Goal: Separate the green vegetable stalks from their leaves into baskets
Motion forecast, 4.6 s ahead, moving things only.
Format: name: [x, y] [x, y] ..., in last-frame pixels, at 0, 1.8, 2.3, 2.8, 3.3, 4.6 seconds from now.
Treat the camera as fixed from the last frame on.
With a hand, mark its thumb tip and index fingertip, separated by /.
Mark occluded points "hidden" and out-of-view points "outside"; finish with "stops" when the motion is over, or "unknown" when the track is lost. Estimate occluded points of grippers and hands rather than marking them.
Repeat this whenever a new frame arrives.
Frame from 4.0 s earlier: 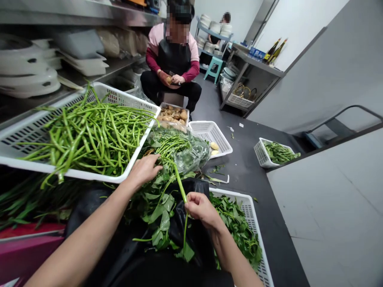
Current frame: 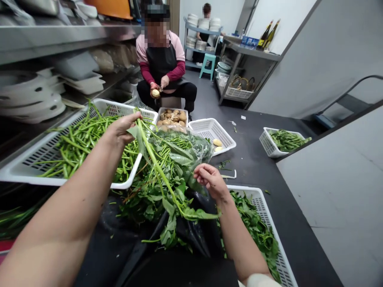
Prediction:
green water spinach stalk: [159, 169] hidden [172, 165] [185, 162] [211, 172] [203, 153]
right hand: [198, 170]/[196, 172] [251, 196]/[249, 202] [181, 189]/[187, 196] [201, 182]/[205, 195] [231, 189]/[231, 202] [207, 166]/[209, 178]

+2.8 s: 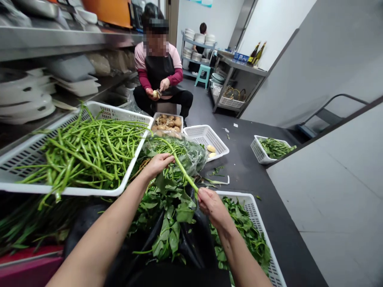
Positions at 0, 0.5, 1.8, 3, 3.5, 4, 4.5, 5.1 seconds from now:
green water spinach stalk: [181, 167] [206, 177] [198, 159] hidden hidden hidden hidden hidden
long thick water spinach stalk: hidden hidden hidden hidden hidden [155, 175] [163, 162] [160, 146]
left hand: [178, 158]/[176, 164] [174, 156]/[169, 161] [150, 193]/[148, 197] [157, 175]/[159, 175] [158, 164]/[154, 167] [162, 144]/[156, 145] [165, 139]/[155, 144] [168, 139]/[165, 145]
right hand: [197, 188]/[201, 201] [225, 194]/[225, 207] [203, 171]/[204, 183] unknown

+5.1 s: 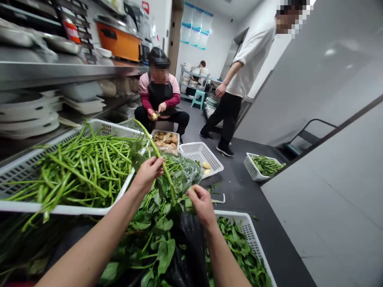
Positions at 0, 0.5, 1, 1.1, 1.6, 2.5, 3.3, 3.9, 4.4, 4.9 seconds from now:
long thick water spinach stalk: [162, 162] [179, 178] [164, 142] [164, 151] [165, 171] [157, 180] [151, 190] [147, 195] [144, 205] [140, 211]
left hand: [169, 156]/[165, 161] [181, 169]/[179, 172] [180, 164]/[178, 167] [179, 164]/[176, 168] [173, 177]/[166, 185] [159, 191]/[159, 193] [148, 210]/[143, 225] [143, 224]/[139, 241] [145, 225]/[141, 240] [143, 216]/[139, 232]
right hand: [187, 188]/[190, 196] [181, 196]/[185, 205] [191, 207]/[192, 213] [204, 211]/[203, 213] [207, 218]/[203, 215] [153, 204]/[148, 213] [147, 200]/[139, 209] [150, 190]/[143, 194] [148, 188]/[144, 197] [153, 196]/[146, 201]

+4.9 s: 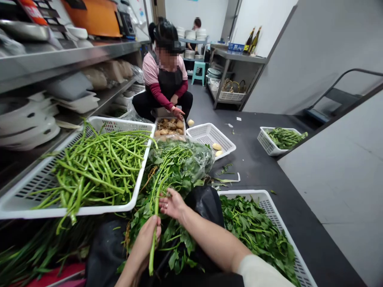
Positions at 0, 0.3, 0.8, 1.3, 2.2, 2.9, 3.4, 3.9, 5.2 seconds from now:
green water spinach stalk: hidden hidden hidden hidden hidden hidden hidden [163, 184] [157, 176]
left hand: [160, 213]/[160, 226] [165, 218]/[163, 232] [165, 219]/[160, 231] [160, 225]/[157, 240] [159, 228]/[156, 245] [118, 154]/[115, 157] [163, 175]/[163, 176] [170, 184]/[164, 185] [170, 191]/[169, 196]

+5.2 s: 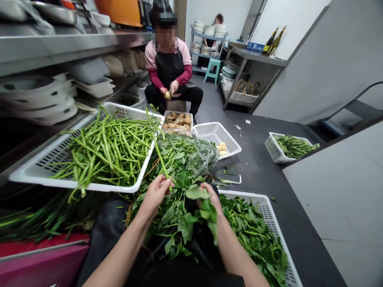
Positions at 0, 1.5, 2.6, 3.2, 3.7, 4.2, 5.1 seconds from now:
green water spinach stalk: [163, 163] [164, 197] [161, 204] hidden hidden hidden hidden
left hand: [174, 179]/[171, 184] [159, 217]/[159, 203] [158, 204]/[155, 218] [128, 153]/[120, 148] [173, 161]/[172, 162] [167, 158]/[163, 156] [184, 179]/[181, 185]
right hand: [208, 183]/[210, 192] [176, 175]/[176, 184] [172, 165]/[172, 166] [174, 191]/[176, 187] [168, 186]/[177, 189] [180, 170]/[180, 176] [219, 173]/[217, 181]

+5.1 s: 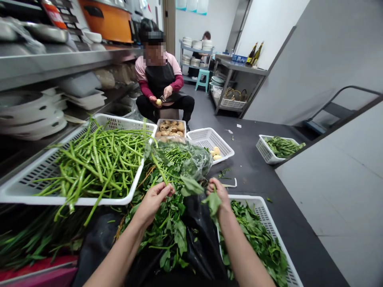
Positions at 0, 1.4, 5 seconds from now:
green water spinach stalk: [160, 171] [161, 196] hidden
left hand: [175, 185]/[173, 192] [152, 220]/[145, 235] [163, 158]/[157, 162]
right hand: [211, 177]/[210, 186] [169, 181]/[170, 180] [177, 186]/[177, 188]

